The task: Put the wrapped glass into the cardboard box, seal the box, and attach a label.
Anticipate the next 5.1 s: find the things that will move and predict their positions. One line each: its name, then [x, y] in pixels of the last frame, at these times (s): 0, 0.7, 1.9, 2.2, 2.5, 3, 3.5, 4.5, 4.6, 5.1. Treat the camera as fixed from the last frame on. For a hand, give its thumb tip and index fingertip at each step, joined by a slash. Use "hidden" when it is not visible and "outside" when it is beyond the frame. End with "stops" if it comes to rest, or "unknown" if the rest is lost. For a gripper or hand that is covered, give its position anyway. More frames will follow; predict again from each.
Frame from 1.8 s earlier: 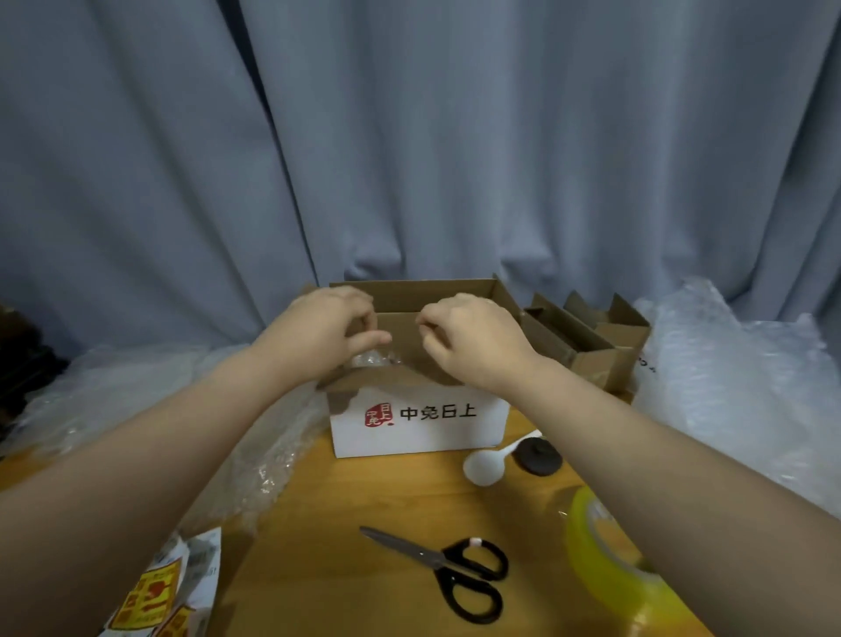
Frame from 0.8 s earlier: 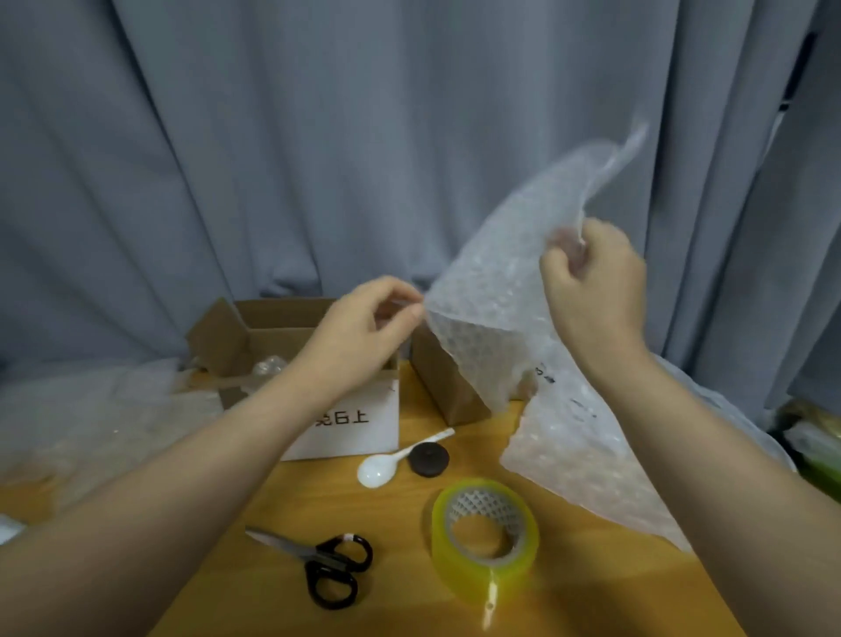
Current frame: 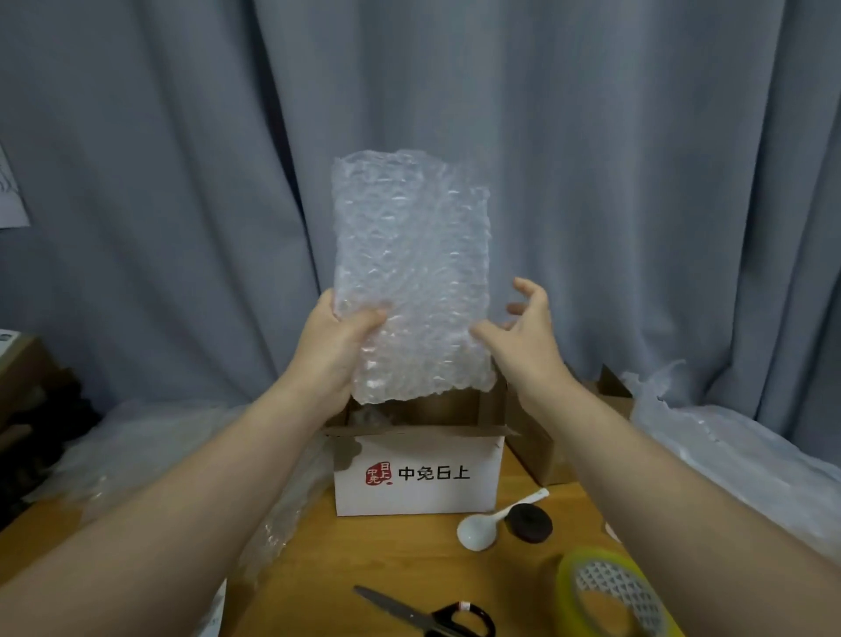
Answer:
white printed cardboard box: [418, 457] [409, 479] [404, 449] [420, 462] [415, 449] [419, 442] [417, 446] [428, 484] stops
bubble wrap sheet: [414, 276] [385, 378] [389, 419] [416, 420] [415, 408] [392, 398] [434, 427] [434, 427] [434, 427] [459, 441]
left hand: [388, 313]/[376, 287] [395, 467]/[396, 443] [393, 429]/[387, 439] [384, 438]/[379, 423] [380, 420]/[368, 408] [347, 395]/[349, 358] [371, 415]/[380, 402] [405, 516]/[417, 456] [418, 525]/[418, 455] [472, 449]/[446, 436]
right hand: [471, 317]/[513, 275] [430, 431]/[409, 403] [412, 428]/[421, 401] [461, 434]/[465, 424] [463, 429]/[461, 431] [425, 407]/[430, 381] [480, 406]/[484, 377] [474, 451]/[486, 401] [474, 444]/[489, 387] [474, 414]/[494, 379]

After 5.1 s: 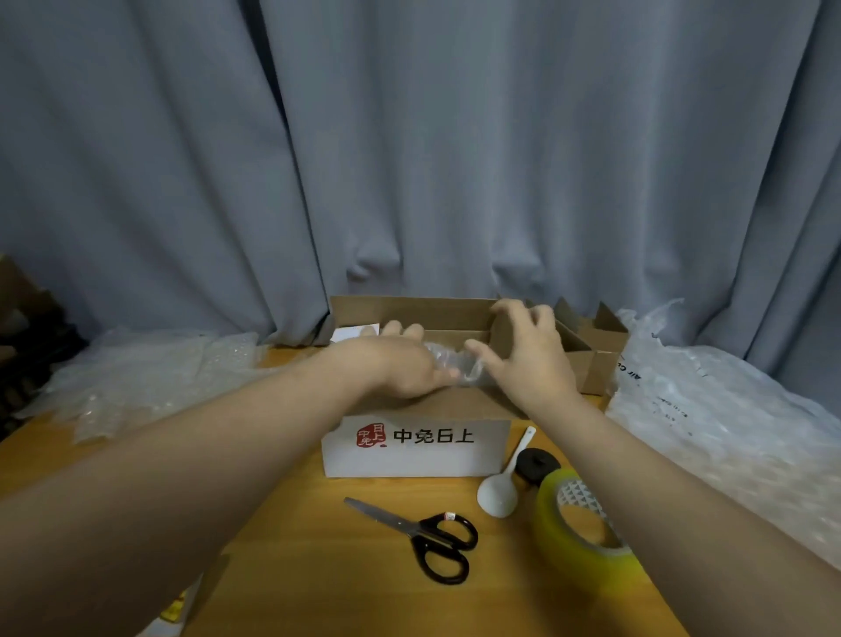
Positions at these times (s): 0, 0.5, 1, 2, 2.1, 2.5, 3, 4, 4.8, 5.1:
bubble wrap sheet: [451, 363] [418, 354] [418, 354] [418, 354] [418, 354] hidden hidden hidden hidden hidden
yellow packing tape roll: [589, 529] [589, 529] [589, 529] [589, 529] [589, 529] [589, 529] [589, 529] [527, 367] [443, 272] [467, 302]
left hand: [463, 371]/[437, 362] [436, 307]/[441, 294] [457, 354]/[440, 316] [424, 314]/[411, 337] [429, 335]/[423, 352] [411, 341]/[397, 325] [462, 389]/[434, 343] [477, 304]/[481, 330] [362, 196]/[357, 206] [374, 339]/[353, 305]
right hand: [467, 339]/[489, 305] [463, 370]/[475, 366] [476, 336]/[481, 309] [403, 391]/[424, 385] [407, 419]/[412, 384] [414, 339]/[434, 322] [469, 355]/[454, 348] [491, 358]/[486, 278] [407, 207]/[411, 224] [404, 247]/[416, 257]

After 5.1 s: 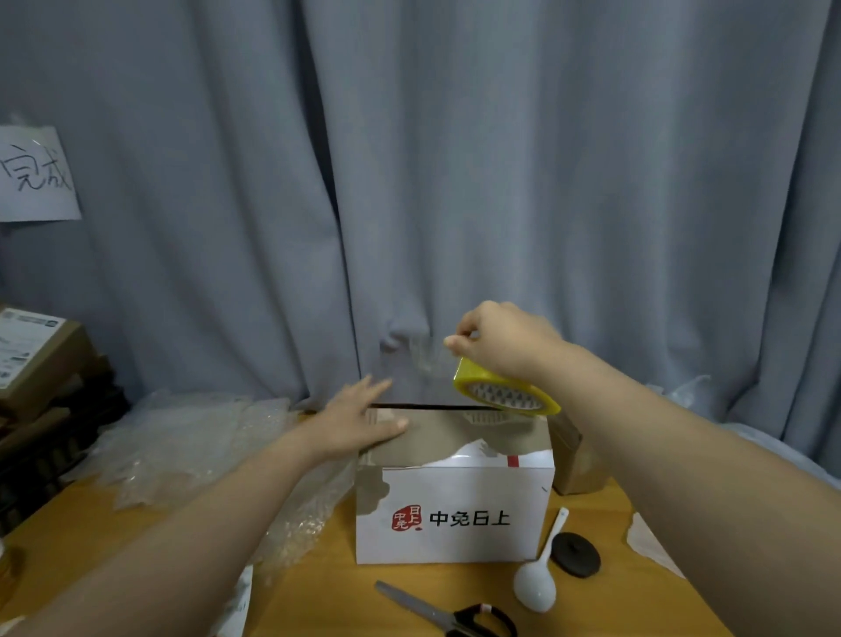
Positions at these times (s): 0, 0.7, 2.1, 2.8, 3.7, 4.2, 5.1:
white printed cardboard box: [453, 486] [452, 490] [446, 489] [446, 489] [433, 495] [443, 489] [463, 479]
yellow packing tape roll: [506, 386] [465, 405] [448, 399] [443, 393] [425, 387] [512, 397] [542, 409]
left hand: [414, 416]/[391, 380] [393, 403]/[404, 417] [350, 413]/[341, 432] [361, 424]/[330, 431] [417, 463]/[382, 396] [418, 480]/[389, 401] [464, 483]/[467, 400]
right hand: [446, 332]/[454, 339] [406, 380]/[420, 391] [416, 360]/[412, 348] [411, 357]/[442, 353] [438, 393]/[457, 362] [526, 374]/[484, 341] [532, 389]/[484, 377]

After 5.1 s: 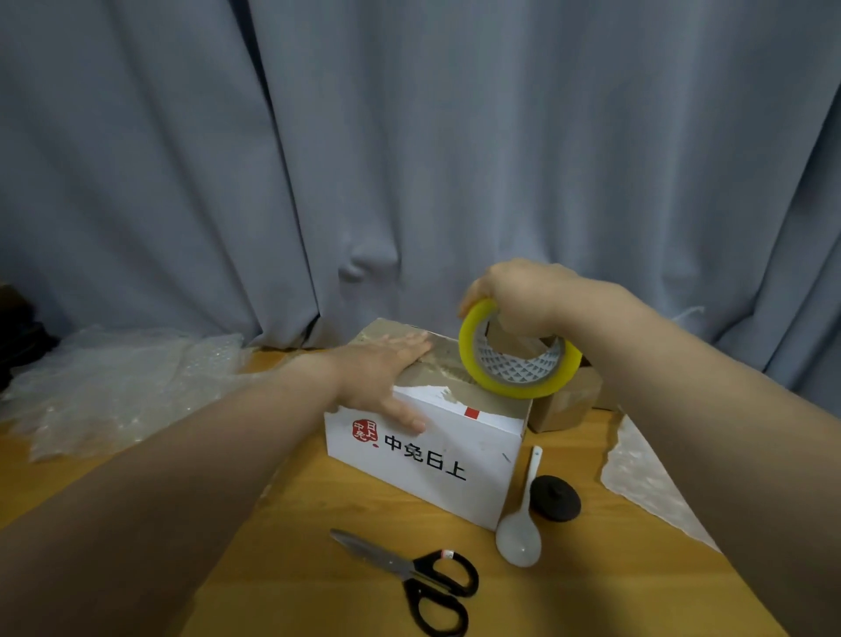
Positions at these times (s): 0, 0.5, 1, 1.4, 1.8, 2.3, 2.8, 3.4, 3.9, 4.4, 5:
white printed cardboard box: [427, 423] [431, 412] [436, 411] [438, 411] [437, 414] [441, 381] [441, 404] [428, 401] [430, 393] stops
yellow packing tape roll: [519, 347] [500, 331] [507, 319] [591, 417] [576, 433] [463, 472] [372, 460] [302, 509] [314, 499] [311, 502] [314, 512]
black-handled scissors: [413, 571] [413, 571] [413, 571] [413, 571] [413, 571] [413, 571] [413, 571] [413, 571] [413, 571] [419, 577] [473, 481]
left hand: [427, 429]/[435, 336] [476, 395]/[455, 350] [454, 395]/[424, 334] [456, 398]/[429, 338] [495, 409]/[465, 350] [432, 406]/[465, 385] [405, 398]/[383, 390] [349, 427]/[337, 438] [355, 423]/[348, 433] [355, 433]/[342, 442] [359, 428]/[341, 453]
right hand: [509, 324]/[455, 310] [491, 302]/[512, 267] [480, 286]/[491, 253] [536, 368]/[530, 352] [525, 385]/[521, 379] [442, 424]/[439, 406] [413, 358]/[405, 349] [375, 380]/[403, 343] [379, 366]/[401, 340] [430, 614]/[429, 558] [473, 515]/[473, 487]

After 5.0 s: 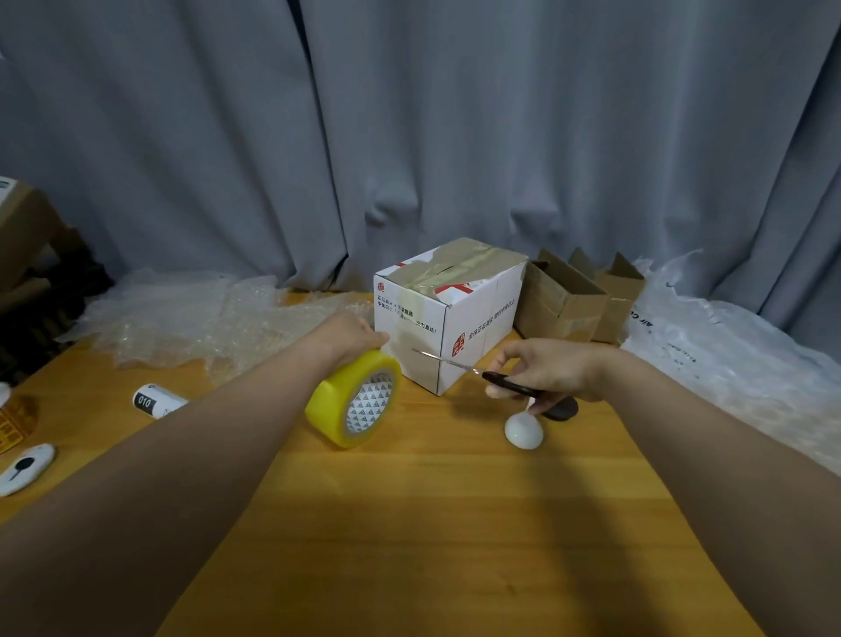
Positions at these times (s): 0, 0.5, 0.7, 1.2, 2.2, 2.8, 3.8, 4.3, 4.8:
yellow packing tape roll: [355, 398] [353, 397] [353, 396] [353, 399] [361, 423] [380, 430] [601, 486] [578, 478] [578, 478]
black-handled scissors: [486, 376] [449, 353] [442, 347] [444, 394] [449, 420] stops
left hand: [390, 334]/[376, 352] [393, 331]/[378, 341] [393, 332]/[377, 345] [391, 336]/[377, 350] [393, 344]/[388, 366] [417, 396]/[407, 357] [409, 374]/[399, 352] [394, 284]/[403, 253] [418, 306]/[428, 286]
right hand: [487, 398]/[486, 382] [429, 347]/[448, 385] [422, 343]/[440, 379] [432, 415]/[451, 407] [414, 349]/[405, 339] [430, 369]/[445, 380] [533, 480]/[550, 438] [409, 289]/[433, 271] [432, 304]/[444, 301]

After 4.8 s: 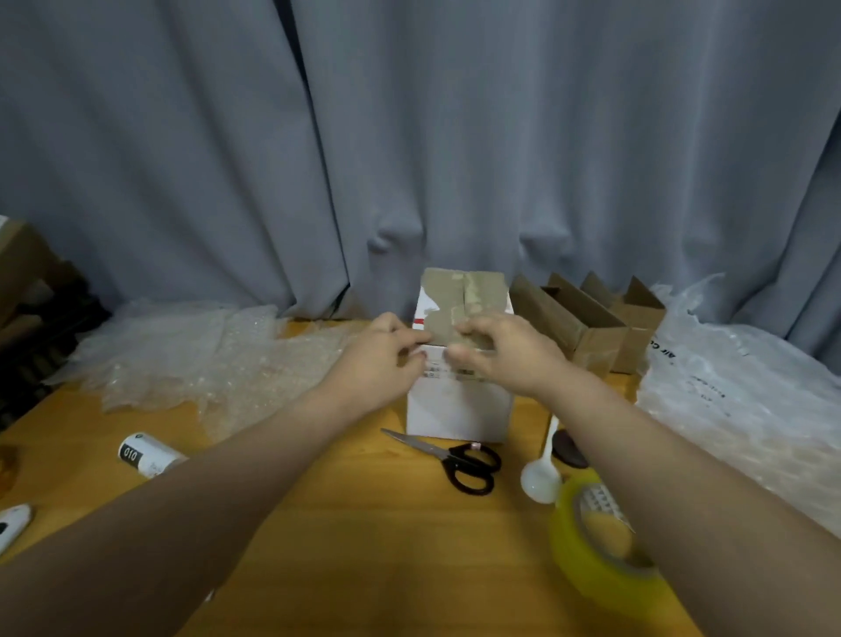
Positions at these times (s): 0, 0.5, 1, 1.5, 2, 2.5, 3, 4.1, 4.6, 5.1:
white printed cardboard box: [460, 355] [479, 368] [463, 365] [446, 373] [446, 385] stops
yellow and red fragile sticker: hidden hidden hidden hidden [205, 552] [300, 500] [427, 465] [403, 475] [407, 477] [405, 465]
left hand: [424, 348]/[435, 324] [477, 321]/[484, 318] [400, 311]/[389, 308] [368, 316]/[372, 333] [228, 530]/[194, 502] [296, 500]/[290, 523] [404, 475]/[411, 483] [399, 475]/[410, 483] [399, 478]/[413, 486] [403, 476]/[415, 477]
right hand: [439, 346]/[452, 340] [469, 360]/[482, 335] [505, 350]/[483, 327] [455, 328]/[446, 323] [295, 499]/[297, 472] [277, 493]/[285, 495] [422, 452]/[437, 423] [410, 480]/[400, 463] stops

